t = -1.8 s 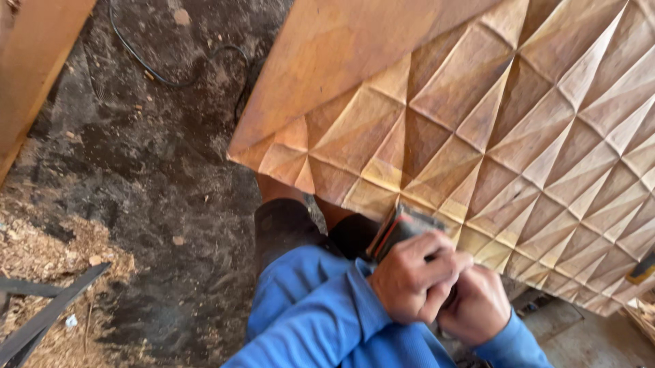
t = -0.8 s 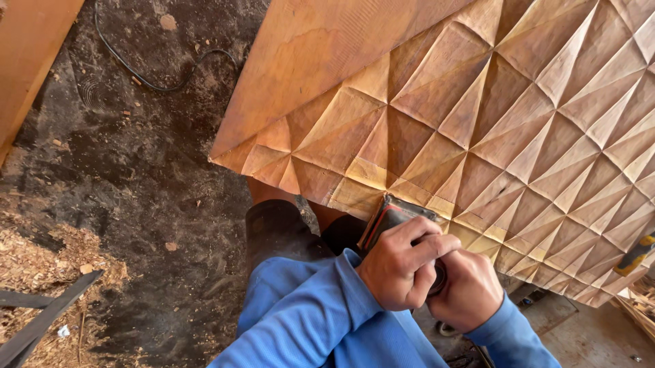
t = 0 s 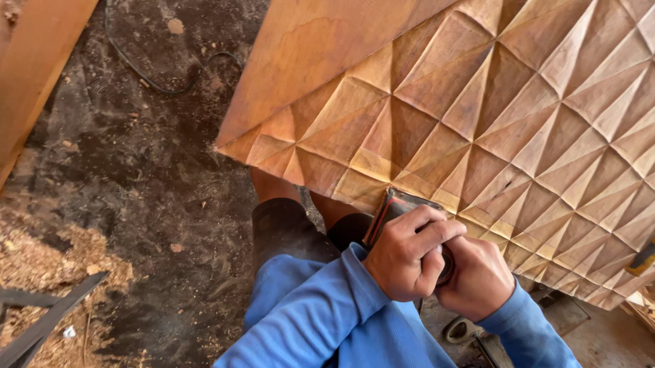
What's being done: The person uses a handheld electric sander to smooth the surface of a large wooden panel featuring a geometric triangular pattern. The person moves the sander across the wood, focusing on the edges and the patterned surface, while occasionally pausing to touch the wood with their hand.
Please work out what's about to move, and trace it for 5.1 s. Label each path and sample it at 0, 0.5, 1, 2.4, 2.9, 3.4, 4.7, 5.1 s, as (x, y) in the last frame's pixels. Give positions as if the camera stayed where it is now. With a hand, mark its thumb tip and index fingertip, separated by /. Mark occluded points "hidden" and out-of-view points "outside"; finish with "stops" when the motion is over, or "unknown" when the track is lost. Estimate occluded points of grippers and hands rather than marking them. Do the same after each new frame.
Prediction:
red and black electric palm sander: (412, 230) (410, 247) (397, 237) (411, 231) (423, 237) (429, 239) (432, 234) (434, 237)
left hand: (430, 249)/(458, 230) (442, 283)/(466, 263) (434, 261)/(459, 245) (434, 260)/(457, 242) (430, 262)/(450, 238) (426, 259)/(441, 236) (427, 264)/(442, 240) (432, 259)/(447, 237)
right hand: (438, 269)/(439, 251) (433, 293)/(434, 277) (414, 279)/(420, 258) (439, 272)/(443, 260) (444, 273)/(440, 253) (449, 275)/(434, 245) (449, 273)/(439, 245) (454, 279)/(436, 243)

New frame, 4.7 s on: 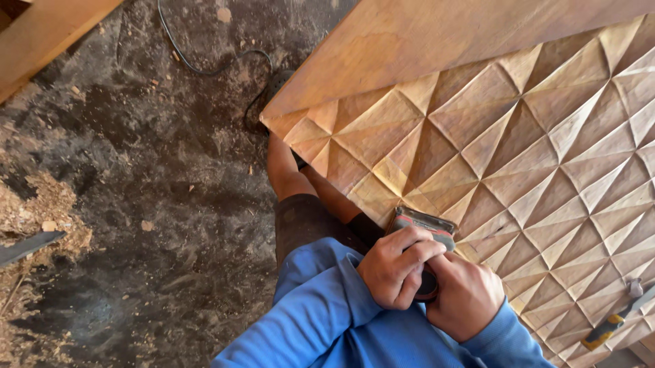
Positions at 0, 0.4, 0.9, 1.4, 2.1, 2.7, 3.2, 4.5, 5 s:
red and black electric palm sander: (424, 245) (426, 248) (428, 237) (414, 241) (442, 302) (457, 324) (459, 319) (401, 218) (412, 216)
left hand: (418, 268)/(439, 247) (424, 264)/(445, 244) (420, 263)/(442, 241) (406, 258)/(430, 238) (376, 220)/(392, 187) (388, 242)/(411, 211) (387, 289)/(384, 281) (418, 204)/(422, 205) (425, 206)/(433, 206)
right hand: (427, 290)/(423, 260) (431, 296)/(422, 258) (431, 287)/(421, 257) (408, 286)/(408, 251) (427, 329)/(474, 306) (438, 350)/(488, 340) (438, 339)/(489, 332) (361, 247)/(382, 223) (367, 243)/(387, 217)

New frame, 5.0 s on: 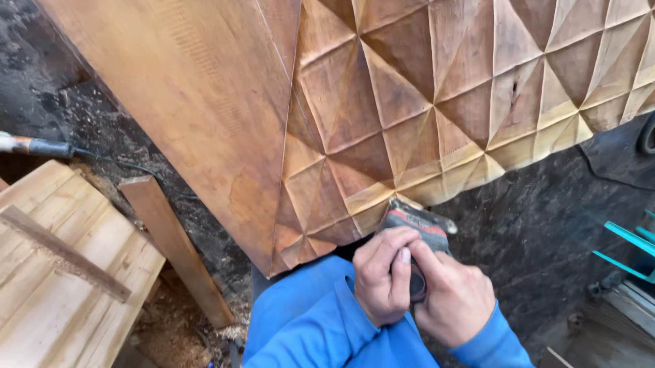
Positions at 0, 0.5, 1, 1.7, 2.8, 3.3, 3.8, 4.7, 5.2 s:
red and black electric palm sander: (417, 241) (408, 256) (411, 252) (415, 262) (415, 251) (419, 269) (424, 265) (471, 280) (439, 295)
left hand: (404, 254)/(413, 239) (398, 258)/(407, 242) (399, 260)/(407, 243) (406, 277)/(414, 255) (402, 268)/(413, 253) (402, 273)/(415, 256) (410, 276)/(423, 258) (505, 309)/(514, 288) (448, 347)/(458, 312)
right hand: (412, 285)/(406, 248) (411, 290)/(403, 254) (408, 290)/(402, 249) (413, 298)/(404, 267) (417, 294)/(403, 255) (424, 300)/(408, 261) (427, 299)/(410, 257) (468, 304)/(487, 275) (436, 327)/(452, 293)

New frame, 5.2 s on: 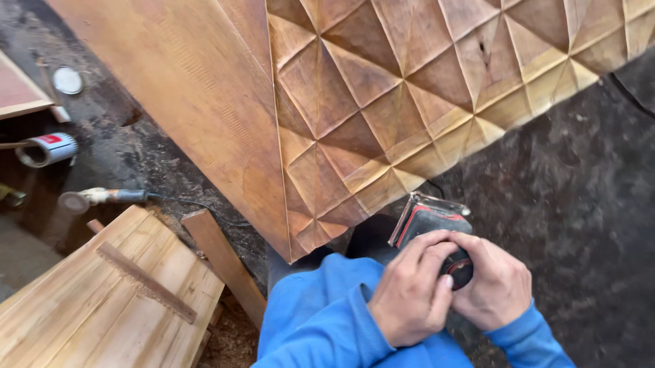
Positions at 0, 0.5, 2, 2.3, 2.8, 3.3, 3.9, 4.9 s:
red and black electric palm sander: (435, 237) (411, 223) (404, 218) (402, 212) (404, 221) (421, 267) (478, 251) (415, 195)
left hand: (443, 281)/(447, 244) (402, 273)/(394, 228) (379, 242)/(388, 215) (379, 241)/(387, 214) (375, 240)/(388, 214) (383, 275)/(393, 261) (381, 261)/(383, 248) (451, 222)/(447, 214)
right hand: (444, 277)/(451, 237) (417, 266)/(412, 223) (415, 258)/(398, 215) (416, 261)/(400, 213) (413, 260)/(401, 214) (427, 315)/(419, 256) (460, 278)/(521, 257) (418, 235)/(454, 213)

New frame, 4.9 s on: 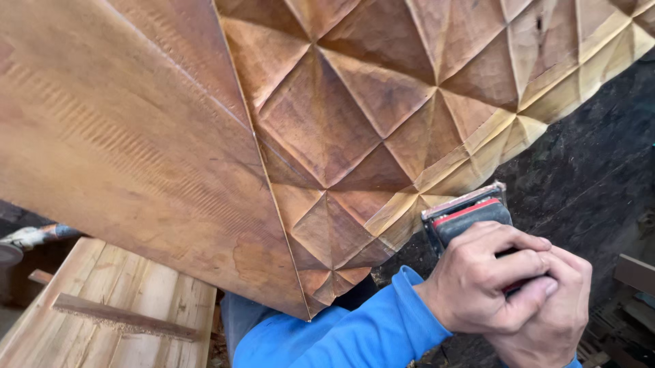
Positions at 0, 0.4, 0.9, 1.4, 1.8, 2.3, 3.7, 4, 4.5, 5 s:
red and black electric palm sander: (473, 230) (473, 222) (473, 233) (468, 235) (470, 236) (465, 231) (475, 245) (470, 234) stops
left hand: (542, 284)/(533, 271) (531, 277)/(520, 269) (538, 284)/(530, 273) (531, 280)/(526, 263) (526, 287)/(521, 273) (522, 282)/(519, 270) (534, 283)/(533, 270) (534, 284)/(531, 271) (531, 279)/(532, 267) (528, 280)/(527, 267)
right hand: (478, 274)/(531, 254) (470, 279)/(526, 254) (469, 278)/(523, 258) (459, 284)/(521, 255) (458, 283)/(517, 260) (459, 274)/(515, 257) (463, 276)/(525, 251) (464, 276)/(525, 250) stops

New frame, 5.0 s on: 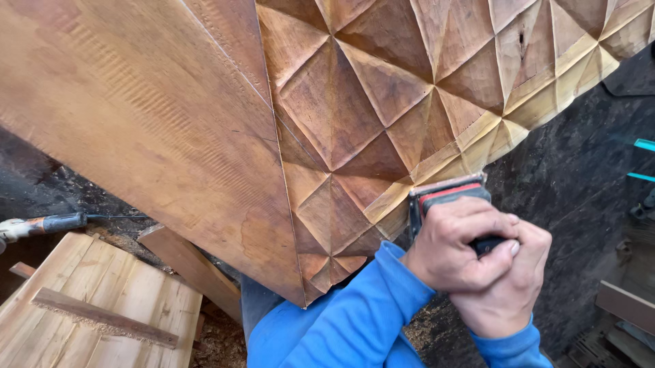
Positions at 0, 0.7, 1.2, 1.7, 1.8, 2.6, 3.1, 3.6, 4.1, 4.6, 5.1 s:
red and black electric palm sander: (454, 213) (488, 282) (513, 284) (497, 280) (496, 281) (467, 326) (464, 334) (479, 308) (401, 282) (394, 250) (393, 241)
left hand: (507, 249)/(506, 238) (453, 251)/(459, 224) (428, 237)/(437, 206) (416, 242)/(436, 198) (406, 240)/(422, 199) (445, 204)/(486, 151) (373, 241)/(396, 194) (332, 298)/(343, 267) (474, 350)/(464, 274) (477, 283)/(478, 259) (478, 269)/(485, 250)
right hand: (454, 252)/(505, 224) (475, 311)/(534, 293) (497, 307)/(548, 299) (484, 302)/(524, 292) (483, 304)/(520, 290) (457, 359)/(496, 343) (450, 365)/(490, 353) (473, 335)/(529, 311) (410, 311)/(434, 258) (396, 300)/(436, 250) (399, 288)/(448, 233)

